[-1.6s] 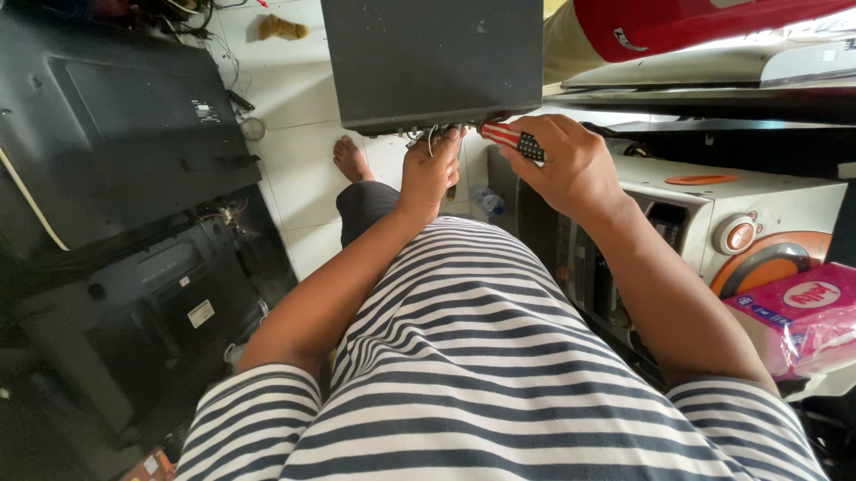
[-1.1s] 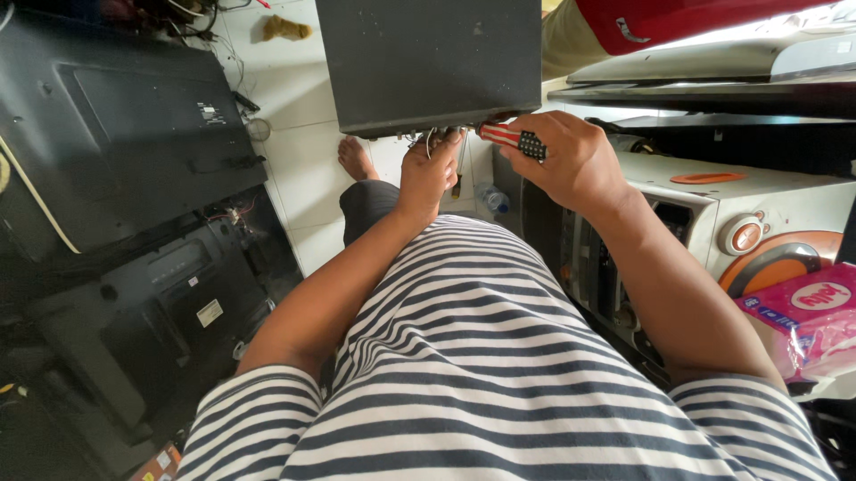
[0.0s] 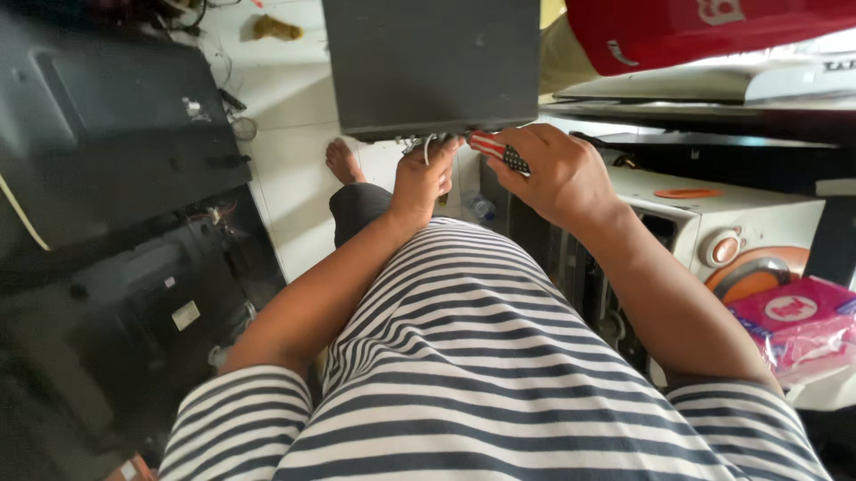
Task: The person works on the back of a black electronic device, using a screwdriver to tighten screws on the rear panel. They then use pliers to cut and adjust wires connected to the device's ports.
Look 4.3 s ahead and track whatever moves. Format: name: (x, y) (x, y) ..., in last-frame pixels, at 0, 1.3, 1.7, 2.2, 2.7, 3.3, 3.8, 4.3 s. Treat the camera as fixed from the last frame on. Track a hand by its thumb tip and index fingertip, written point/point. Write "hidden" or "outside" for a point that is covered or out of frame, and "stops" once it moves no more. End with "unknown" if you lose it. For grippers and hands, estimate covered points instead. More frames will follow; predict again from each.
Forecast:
left hand: (457, 149)/(464, 149) (457, 150)/(449, 164) (457, 149)/(459, 160) (458, 150)/(456, 163) (459, 149)/(457, 165) (460, 149)/(455, 166) (460, 147)/(452, 165) (461, 150)/(445, 170)
right hand: (497, 167)/(502, 144) (502, 168)/(505, 147) (501, 166)/(507, 144) (502, 158)/(508, 138) (487, 171)/(493, 149) (487, 173)/(490, 154) (484, 169)/(487, 152) (480, 165)/(487, 146)

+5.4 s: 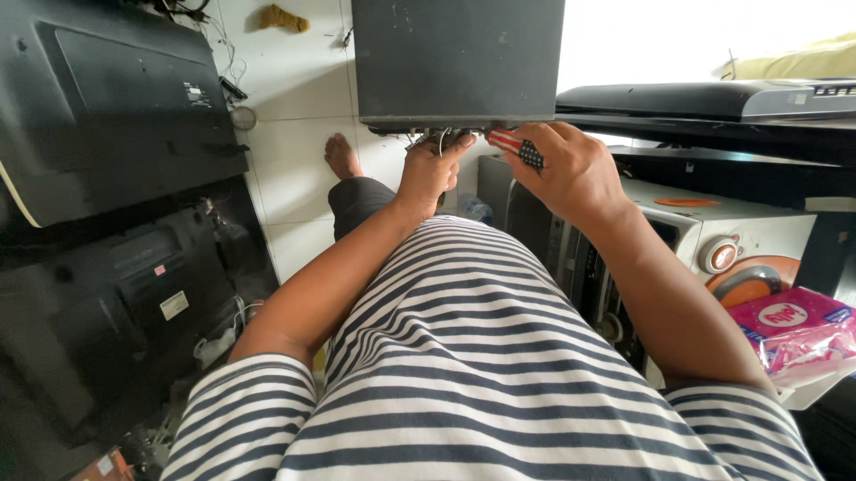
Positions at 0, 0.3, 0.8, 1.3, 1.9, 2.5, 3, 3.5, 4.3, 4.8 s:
stubby screwdriver with American flag handle: (511, 146) (515, 142) (499, 148) (495, 145) (512, 145) (547, 162) (561, 158) (529, 165) (529, 191) (604, 158)
small dark metal part: hidden hidden hidden hidden hidden (444, 181) (210, 5) hidden hidden hidden
thin white wires with black connector piece: (443, 140) (439, 141) (439, 141) (442, 141) (440, 140) (425, 135) stops
left hand: (474, 144)/(463, 159) (475, 146)/(463, 159) (473, 147)/(461, 163) (474, 146)/(465, 164) (476, 144)/(475, 152) (458, 195)/(458, 192) (210, 19)/(235, 28) outside outside (291, 120)/(296, 122)
right hand: (511, 161)/(517, 138) (512, 153)/(518, 134) (496, 168)/(502, 143) (494, 163)/(500, 141) (511, 164)/(519, 142) (543, 183)/(556, 155) (566, 174)/(573, 163) (533, 178)/(538, 172) (530, 205)/(538, 201) (608, 178)/(624, 168)

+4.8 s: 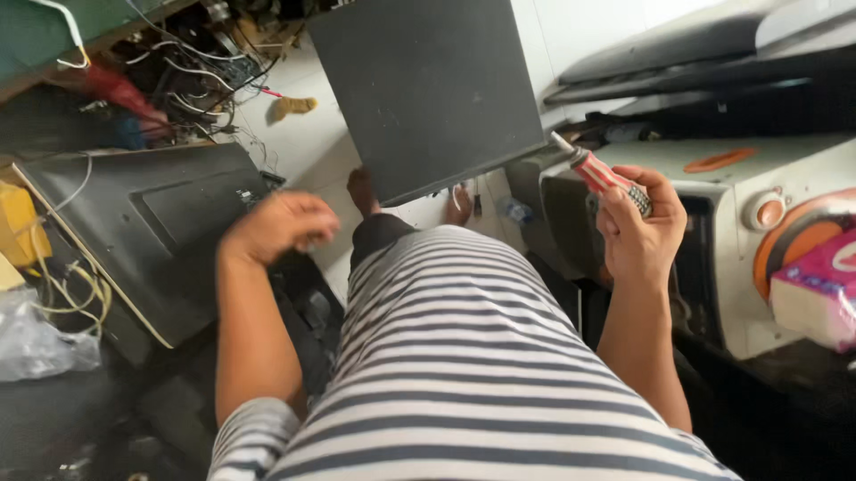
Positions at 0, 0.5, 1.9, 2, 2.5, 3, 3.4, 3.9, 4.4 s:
stubby screwdriver with American flag handle: (602, 176) (552, 199) (514, 196) (514, 198) (512, 194) (511, 191) (514, 186) (512, 188) (511, 196)
left hand: (332, 228)/(336, 228) (477, 204)/(467, 194) (468, 208)/(466, 211) (464, 213)/(462, 212) (470, 194)/(471, 192) (472, 193)/(471, 197) stops
right hand: (611, 194)/(624, 179) (556, 217)/(564, 190) (517, 206)/(516, 190) (516, 208)/(517, 190) (514, 209)/(512, 189) (510, 204)/(513, 183) (515, 201)/(514, 182) (515, 203)/(514, 184) (515, 211)/(512, 191)

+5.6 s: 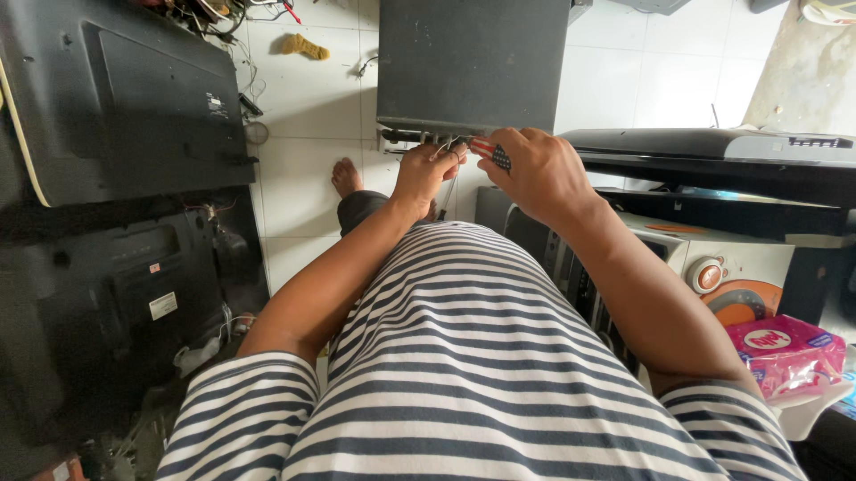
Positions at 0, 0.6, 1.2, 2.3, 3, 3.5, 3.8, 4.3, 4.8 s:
stubby screwdriver with American flag handle: (487, 151) (504, 155) (503, 150) (508, 158) (512, 152) (497, 155) (490, 159) (569, 151) (506, 183)
thin white wires with black connector piece: (444, 151) (447, 148) (446, 148) (443, 152) (440, 158) (441, 158) (452, 171) (446, 167) (452, 158)
left hand: (467, 156)/(459, 164) (468, 151)/(467, 166) (464, 153)/(467, 161) (465, 153)/(465, 163) (459, 154)/(462, 160) (461, 156)/(464, 160) (480, 177)/(478, 182) (480, 188)/(480, 187) (487, 192)/(485, 190)
right hand: (489, 168)/(493, 148) (502, 172)/(510, 150) (505, 168)/(512, 149) (503, 172)/(513, 150) (504, 172)/(517, 150) (493, 172)/(497, 151) (482, 174)/(492, 152) (589, 167)/(554, 157) (488, 206)/(498, 191)

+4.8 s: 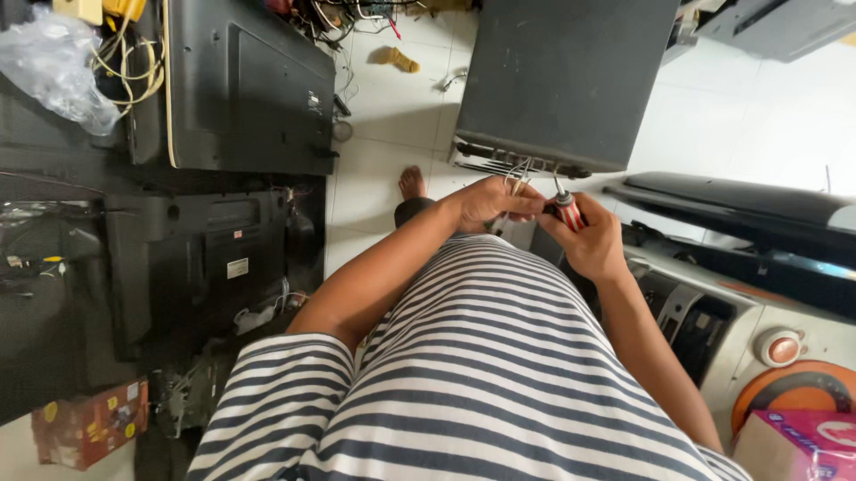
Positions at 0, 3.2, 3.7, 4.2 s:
stubby screwdriver with American flag handle: (567, 208) (534, 123) (497, 107) (568, 183)
right hand: (546, 228)/(558, 215) (519, 132)/(531, 126) (470, 108)/(466, 96) (526, 170)/(530, 160)

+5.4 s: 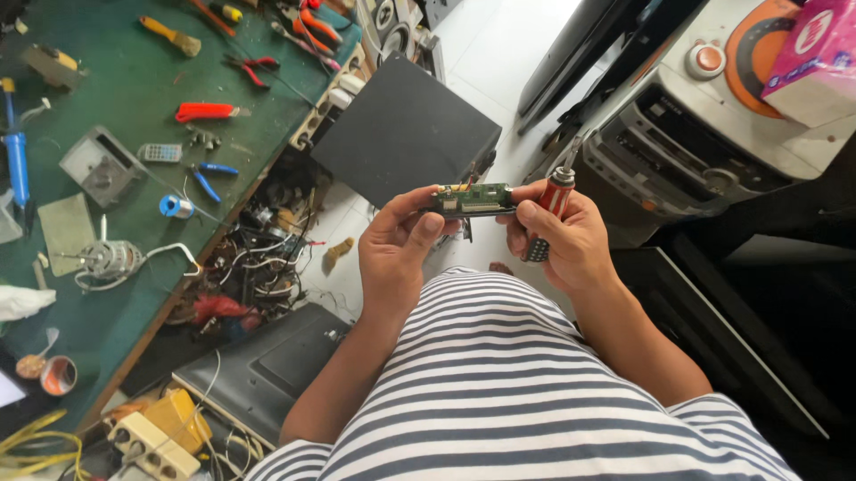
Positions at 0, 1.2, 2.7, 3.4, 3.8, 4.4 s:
stubby screwdriver with American flag handle: (552, 207) (605, 245) (460, 210) (479, 225) (488, 214) (516, 164)
green circuit board module with black faceplate: (473, 200) (516, 267) (387, 234) (142, 142) (161, 114) hidden
left hand: (439, 225)/(436, 199) (477, 300)/(466, 266) (359, 255)/(359, 250) (142, 143)/(156, 146) (246, 189)/(247, 194) (445, 270)/(445, 266)
right hand: (524, 214)/(516, 202) (537, 250)/(560, 255) (436, 232)/(439, 226) (471, 218)/(472, 213) (486, 213)/(483, 198) (527, 175)/(522, 155)

